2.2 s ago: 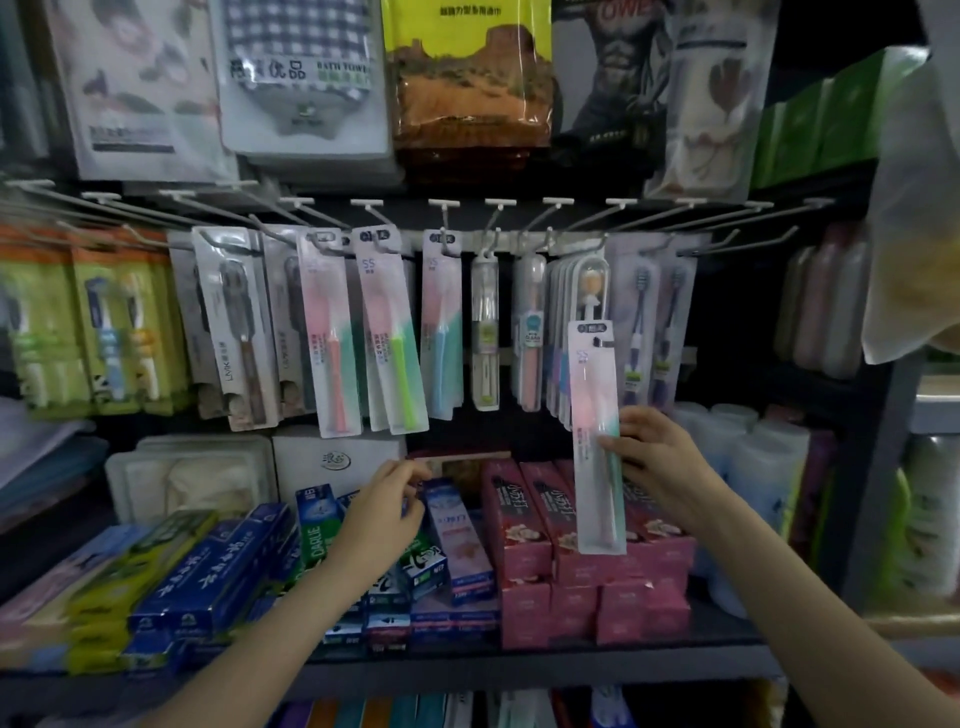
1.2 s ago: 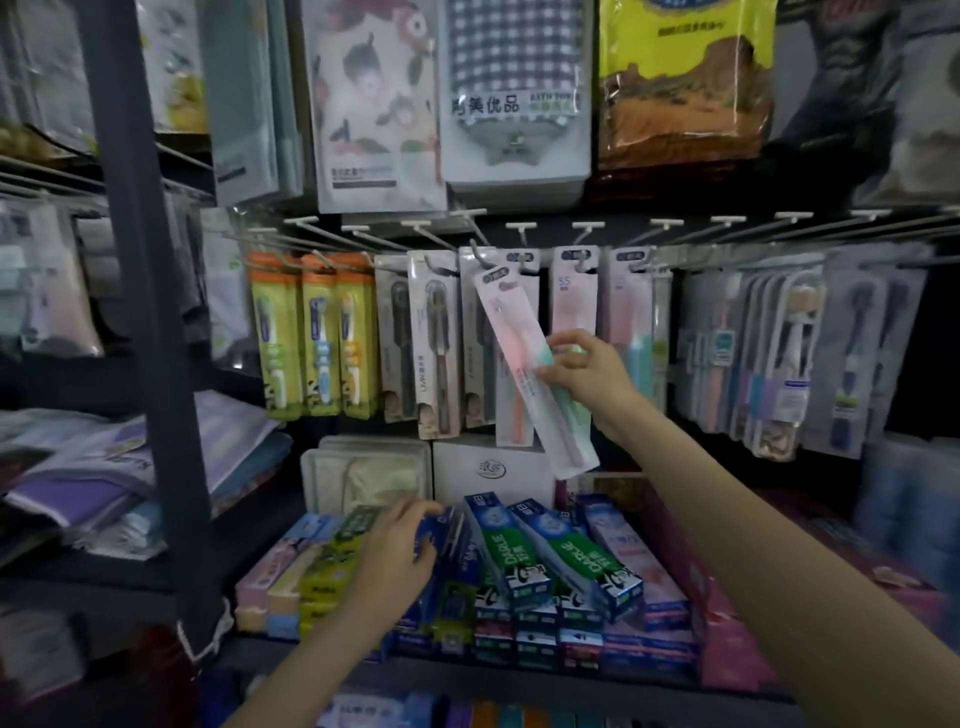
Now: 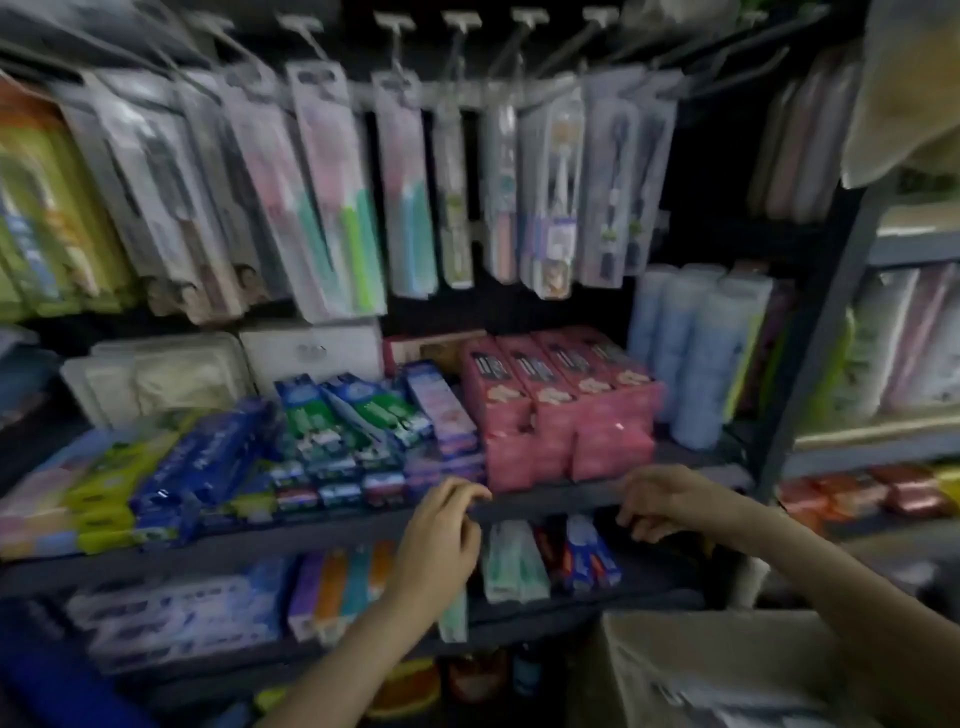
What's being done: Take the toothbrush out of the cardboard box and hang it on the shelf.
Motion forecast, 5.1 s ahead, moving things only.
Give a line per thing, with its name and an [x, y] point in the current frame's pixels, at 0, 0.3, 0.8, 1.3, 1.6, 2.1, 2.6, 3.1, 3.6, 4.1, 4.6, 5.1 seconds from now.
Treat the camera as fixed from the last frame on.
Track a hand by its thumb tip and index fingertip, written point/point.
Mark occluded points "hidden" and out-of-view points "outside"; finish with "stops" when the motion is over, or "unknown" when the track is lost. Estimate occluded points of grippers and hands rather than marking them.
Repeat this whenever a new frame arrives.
yellow pack with blue kids' toothbrush: hidden outside outside [772, 684] [740, 710] [681, 650] [400, 492] outside outside outside outside outside
yellow pack with green kids' toothbrush: hidden outside outside outside outside [790, 666] [544, 516] [124, 281] outside [25, 218] outside outside
left hand: [472, 512]/[491, 490] [643, 718]/[635, 665] outside/[634, 717] [740, 718]/[722, 649] outside/[698, 720] [683, 691]/[675, 659] [424, 516]/[416, 490] outside outside outside outside outside
right hand: [631, 511]/[621, 505] outside/[759, 722] outside [820, 717]/[775, 651] outside [755, 633]/[772, 637] [529, 466]/[536, 453] [82, 238]/[86, 213] outside outside outside outside

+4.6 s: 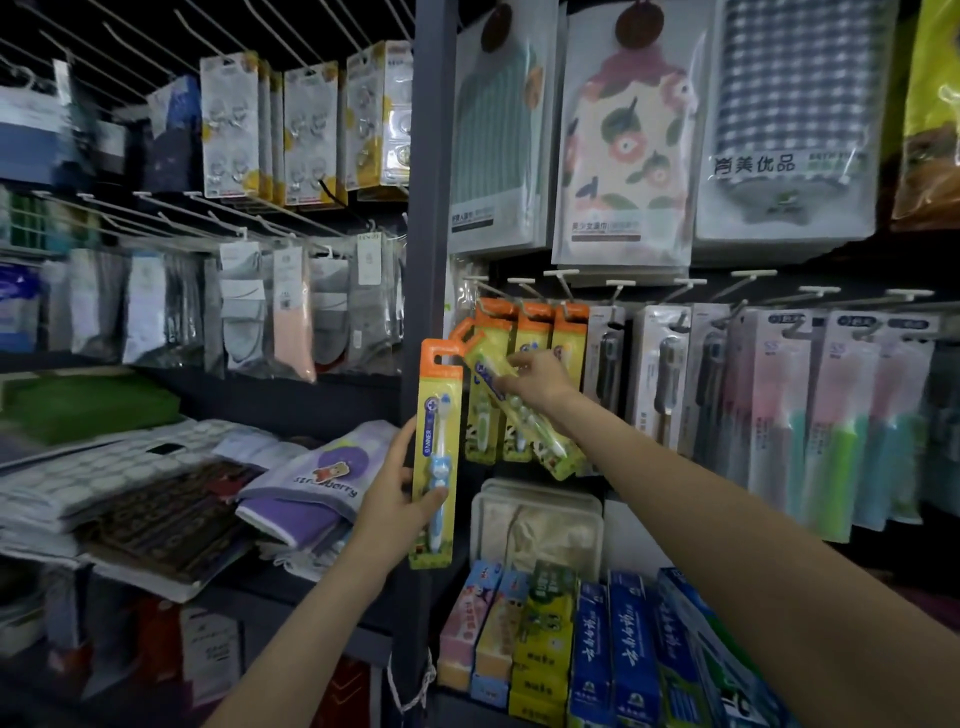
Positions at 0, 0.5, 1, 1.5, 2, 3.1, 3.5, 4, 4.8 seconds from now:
yellow pack with blue kids' toothbrush: [437, 453] [460, 456] [555, 442] [546, 388] [535, 389] stops
yellow pack with green kids' toothbrush: [519, 399] [487, 384] stops
left hand: [445, 484]/[429, 415] [468, 486]/[447, 417] [471, 488]/[482, 430] [428, 500]/[432, 444] [727, 680]/[711, 632] outside outside outside outside
right hand: [494, 374]/[510, 351] [515, 394]/[520, 388] [533, 413]/[539, 394] [532, 365]/[551, 361] [919, 704]/[906, 667] outside outside outside outside

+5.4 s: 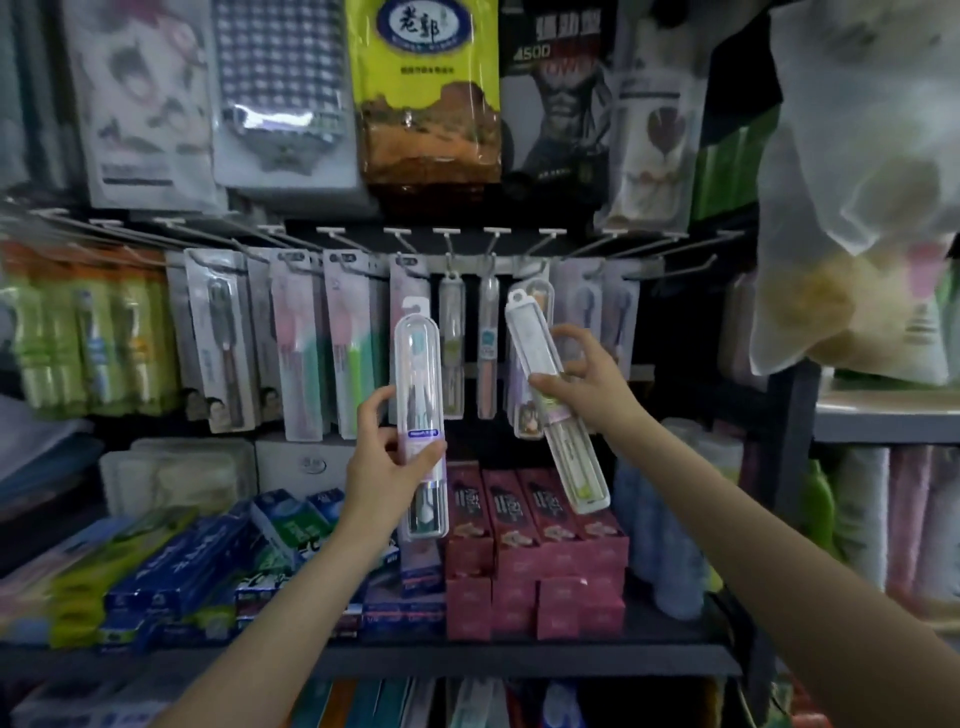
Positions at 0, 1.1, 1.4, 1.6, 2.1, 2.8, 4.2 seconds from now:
teal toothbrush in clear case with purple label: [422, 420] [386, 422] [442, 416] [498, 412] [573, 388] [585, 365] hidden
slim clear toothbrush case with green label: [557, 402] [465, 328] stops
left hand: [444, 434]/[396, 378] [394, 432]/[367, 379] [448, 429]/[424, 372] [454, 434]/[454, 402] [393, 446]/[410, 435] [425, 457]/[447, 455] outside
right hand: [532, 375]/[547, 331] [455, 339]/[466, 322] [434, 371]/[435, 365] [483, 364]/[489, 347] [549, 329]/[550, 312] [544, 314]/[549, 276] outside

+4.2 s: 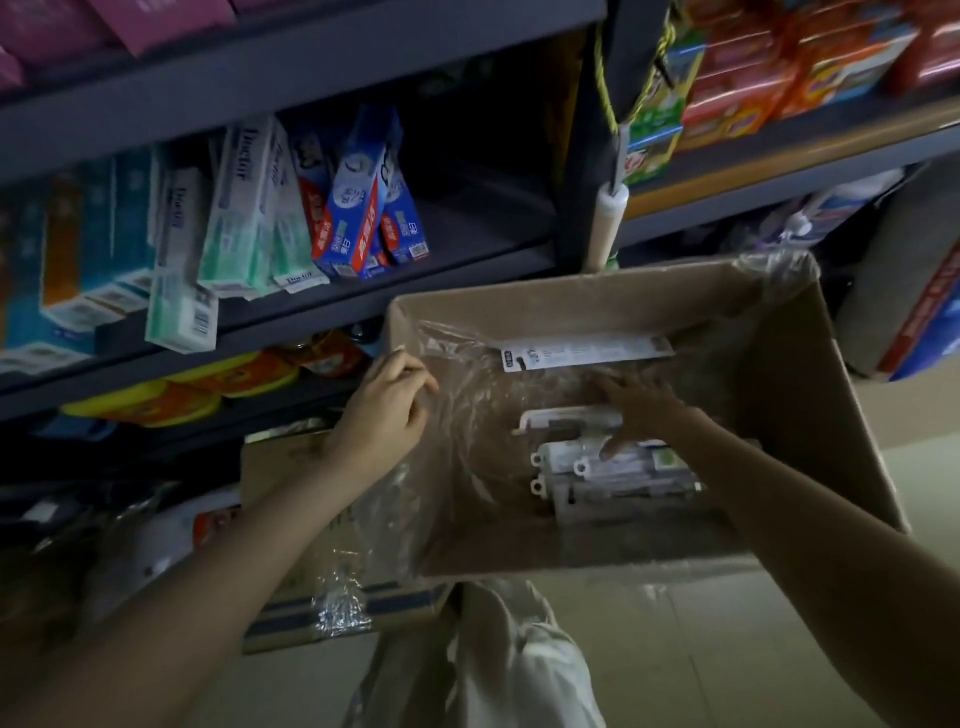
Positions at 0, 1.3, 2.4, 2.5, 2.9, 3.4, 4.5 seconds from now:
purple toothbrush in clear case with green label: [607, 419] [463, 382] hidden hidden hidden hidden hidden
left hand: [415, 399]/[429, 387] [469, 374]/[462, 333] unknown
right hand: [599, 458]/[593, 374] [598, 411]/[606, 402] unknown

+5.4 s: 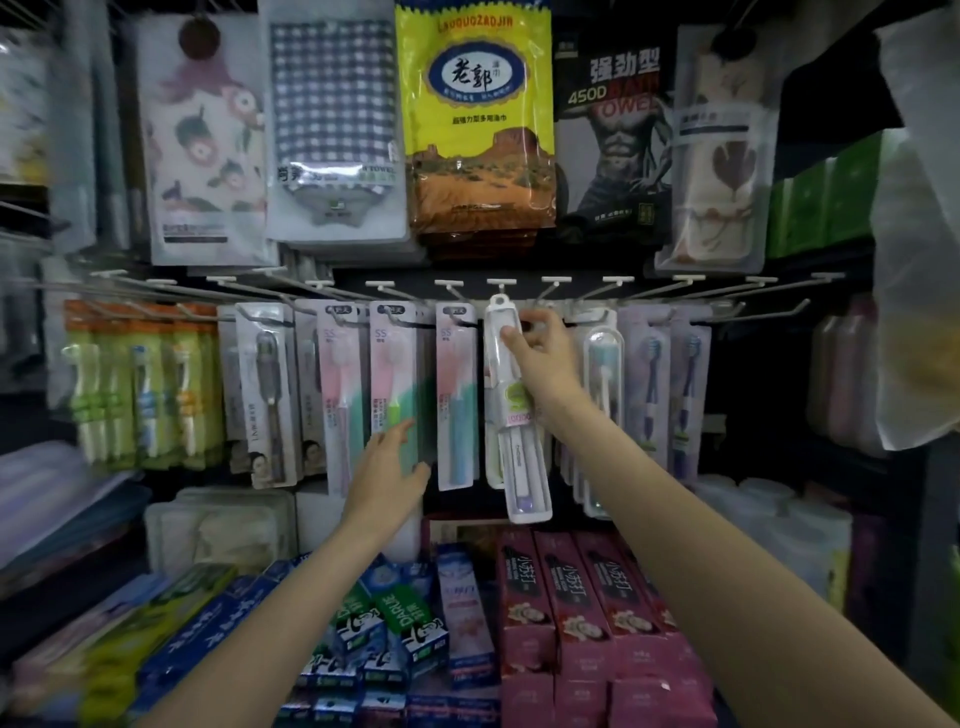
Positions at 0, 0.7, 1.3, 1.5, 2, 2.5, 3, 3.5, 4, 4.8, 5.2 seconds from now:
purple toothbrush in clear case with green label: [516, 408] [506, 413] [502, 391] [502, 391] [502, 391] [502, 391] [502, 391] [502, 391] [502, 391] hidden hidden
green toothbrush in clear case with green label: hidden hidden hidden hidden hidden outside [691, 714] [504, 507] [414, 505] [395, 505] [464, 443]
yellow toothbrush in clear case with green label: hidden hidden hidden hidden outside outside outside [619, 484] [545, 401] [509, 408] [509, 410]
left hand: [421, 458]/[414, 412] [397, 480]/[392, 437] outside outside outside outside [685, 671]/[677, 642] [510, 456]/[495, 439] [422, 458]/[411, 440] [393, 453]/[389, 450] [444, 425]/[435, 412]
right hand: [506, 324]/[516, 311] [509, 350]/[517, 340] outside outside outside outside [823, 703]/[760, 703] [617, 413]/[587, 444] [489, 370]/[522, 326] [479, 369]/[519, 336] [457, 460]/[473, 395]

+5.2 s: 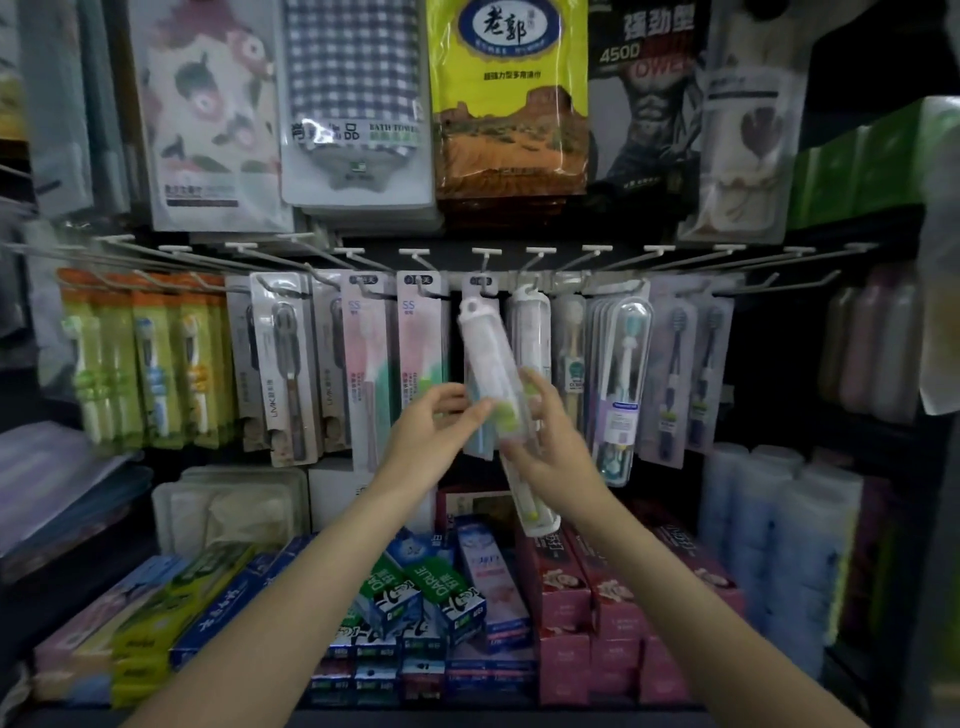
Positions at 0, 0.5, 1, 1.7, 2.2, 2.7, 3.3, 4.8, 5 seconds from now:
green toothbrush in clear case with green label: [509, 416] [553, 383] [518, 377] stops
blue toothbrush in pink and teal pack: outside outside outside outside outside outside outside [613, 455] [596, 458]
dark toothbrush in pale gray pack: outside outside outside outside outside outside outside [763, 400] [744, 376]
left hand: [488, 398]/[473, 385] [418, 482]/[433, 471] [554, 652]/[579, 647] outside outside outside outside [612, 465]/[615, 442] [602, 468]/[589, 439]
right hand: [500, 432]/[513, 367] [536, 375]/[562, 338] [704, 648]/[696, 619] outside outside outside outside [757, 351]/[749, 342] [744, 332]/[739, 325]

